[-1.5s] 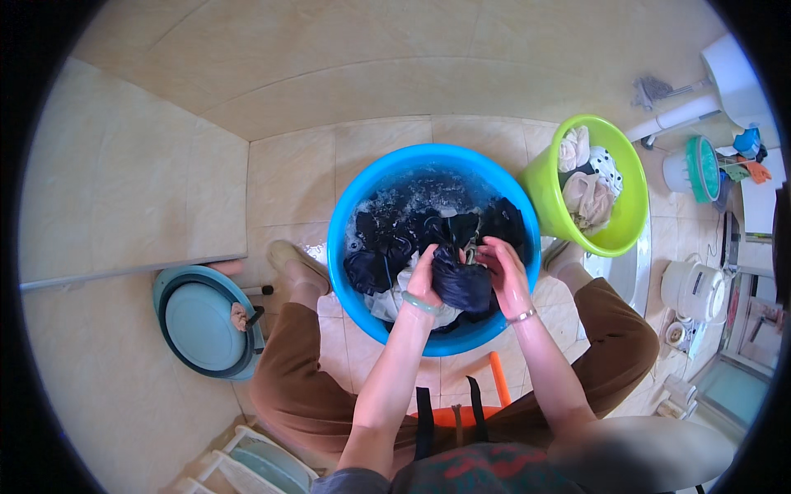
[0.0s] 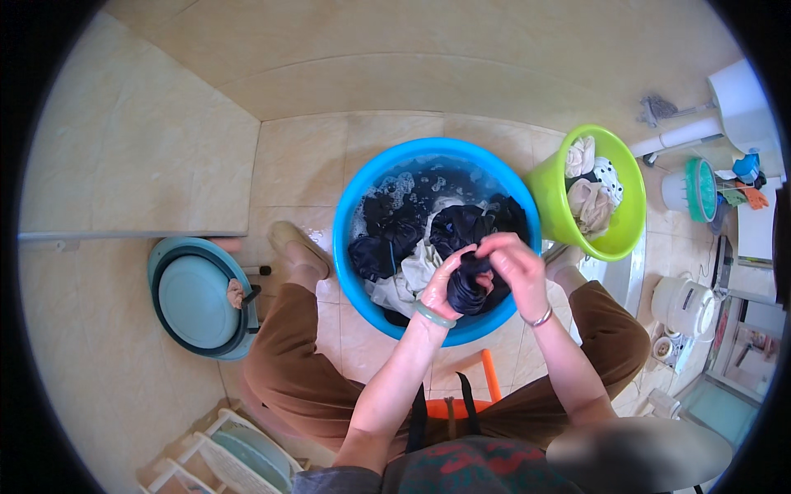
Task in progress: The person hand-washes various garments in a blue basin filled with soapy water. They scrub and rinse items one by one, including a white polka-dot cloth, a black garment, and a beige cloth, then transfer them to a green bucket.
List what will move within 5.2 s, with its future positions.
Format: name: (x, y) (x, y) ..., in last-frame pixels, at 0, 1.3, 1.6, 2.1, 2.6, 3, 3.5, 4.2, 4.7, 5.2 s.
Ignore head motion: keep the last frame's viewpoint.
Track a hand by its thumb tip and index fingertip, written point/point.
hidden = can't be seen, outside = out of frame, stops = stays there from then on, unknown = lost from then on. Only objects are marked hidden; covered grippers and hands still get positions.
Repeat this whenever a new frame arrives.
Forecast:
navy garment with blue trim: (467, 282) (452, 250) (456, 249) (487, 265) (496, 274) (479, 276) (452, 251) (454, 230) (512, 206) (597, 206)
left hand: (459, 252)/(476, 246) (486, 271)/(470, 252) (484, 264)/(451, 244) (474, 254)/(525, 254) (494, 274)/(523, 284) (503, 295)/(492, 300) (478, 267)/(460, 249) (399, 197)/(423, 215) (484, 186)/(496, 188) (575, 200)/(565, 187)
right hand: (494, 260)/(493, 259) (447, 232)/(455, 221) (447, 226)/(457, 216) (541, 206)/(480, 177) (513, 218)/(499, 222) (472, 221)/(469, 248) (443, 206)/(443, 226) (494, 217)/(484, 206) (572, 187)/(552, 186) (626, 210)/(618, 201)

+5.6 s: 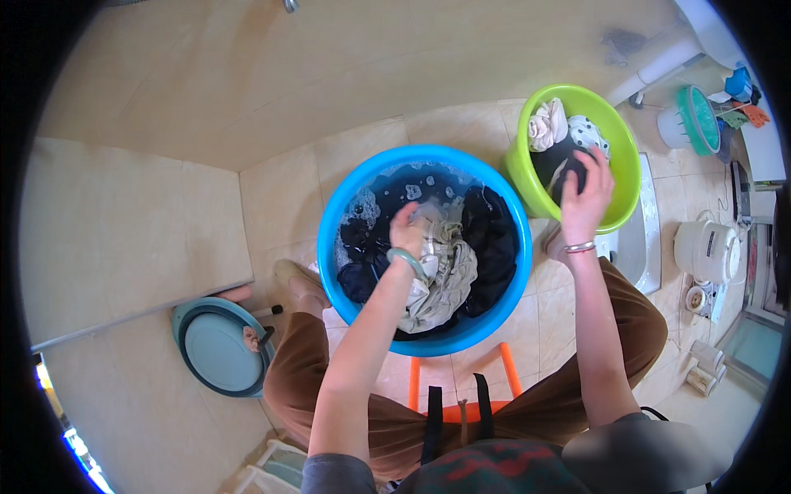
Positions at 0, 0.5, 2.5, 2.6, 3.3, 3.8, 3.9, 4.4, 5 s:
black garment: (374, 245) (381, 241) (386, 210) (385, 212) (386, 220) (400, 210) (403, 215) (379, 204) (391, 220)
left hand: (416, 218)/(409, 204) (380, 245)/(361, 230) (373, 199)/(398, 188) (377, 203)/(399, 193) (373, 218)/(383, 214) (374, 210)/(371, 218) (378, 212)/(374, 218) (365, 199)/(395, 189) (358, 209)/(384, 202)
right hand: (561, 173)/(567, 156) (403, 222)/(394, 195) (399, 286)/(382, 276) (399, 286)/(380, 276) (387, 214)/(393, 215) (419, 211)/(413, 188) (421, 214)/(418, 194) (383, 244)/(387, 233) (361, 281)/(362, 269)

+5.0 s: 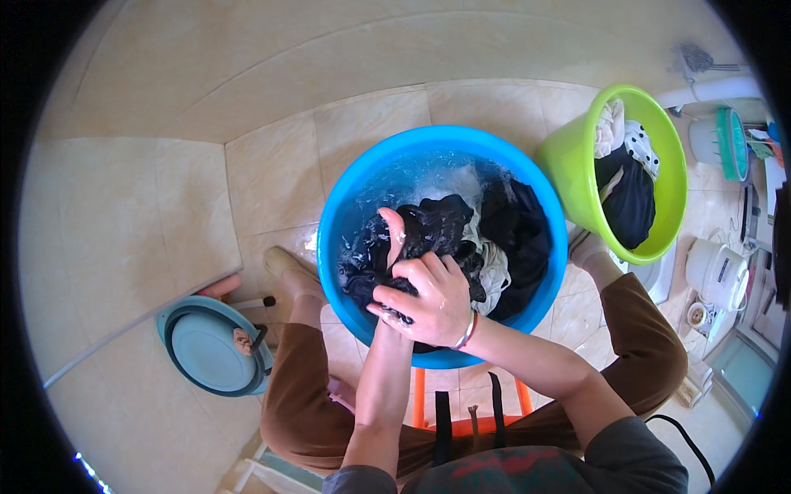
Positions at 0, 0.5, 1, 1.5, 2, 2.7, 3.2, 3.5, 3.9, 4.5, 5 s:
black garment: (426, 241) (437, 234) (420, 216) (412, 225) (427, 240) (423, 204) (410, 211) (414, 222) (429, 247) (423, 234) (409, 203)
left hand: (376, 210)/(410, 203) (395, 217)/(410, 211) (399, 212)/(385, 212) (390, 197)/(418, 187) (386, 218)/(415, 207) (387, 218)/(384, 212) (402, 213)/(404, 211) (383, 197)/(420, 188) (393, 223)/(419, 208) (376, 225)/(397, 216) (429, 226)/(402, 200)
right hand: (380, 309)/(383, 297) (446, 183)/(454, 185) (428, 204)/(429, 180) (398, 290)/(403, 272) (381, 305)/(395, 296) (433, 189)/(441, 167) (428, 196)/(436, 176) (410, 285)/(411, 268) (383, 323)/(384, 314) (438, 183)/(445, 181) (428, 207)/(428, 181)

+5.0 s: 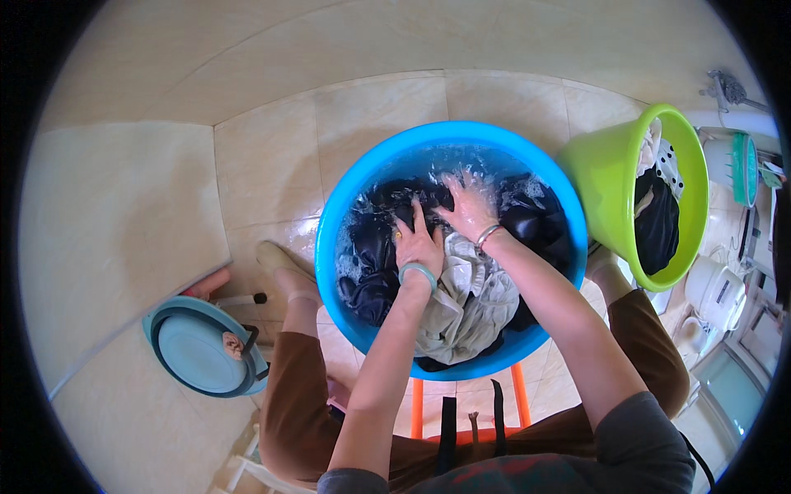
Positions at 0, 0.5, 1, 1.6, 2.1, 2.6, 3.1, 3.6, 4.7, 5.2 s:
black garment: (418, 201) (431, 195) (469, 282) (491, 375) (498, 373) (497, 342) (472, 275) (485, 330) (488, 339) (500, 362)
left hand: (438, 229)/(410, 198) (446, 225)/(419, 207) (441, 259)/(504, 250) (445, 368)/(504, 337) (454, 404)/(528, 384) (532, 387)/(525, 370) (510, 320)/(494, 307) (482, 315)/(488, 284) (487, 331)/(507, 297) (496, 335)/(528, 318)
right hand: (438, 208)/(440, 178) (451, 192)/(461, 172) (476, 326)/(483, 323) (536, 333)/(493, 296) (512, 323)/(460, 312) (479, 327)/(472, 309) (448, 287)/(459, 259) (472, 348)/(485, 306) (516, 335)/(516, 283) (579, 283)/(537, 232)

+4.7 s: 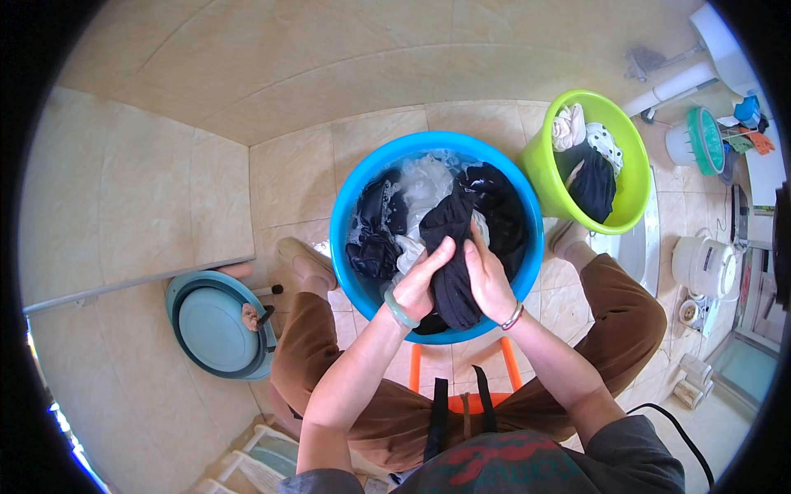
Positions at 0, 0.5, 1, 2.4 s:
black garment: (451, 257) (460, 267) (473, 288) (443, 265)
left hand: (444, 237)/(463, 229) (449, 235)/(477, 235) (461, 256)/(508, 256) (465, 256)/(454, 249)
right hand: (468, 244)/(468, 220) (502, 197)/(473, 177) (489, 231)/(468, 214) (411, 211)/(419, 233)

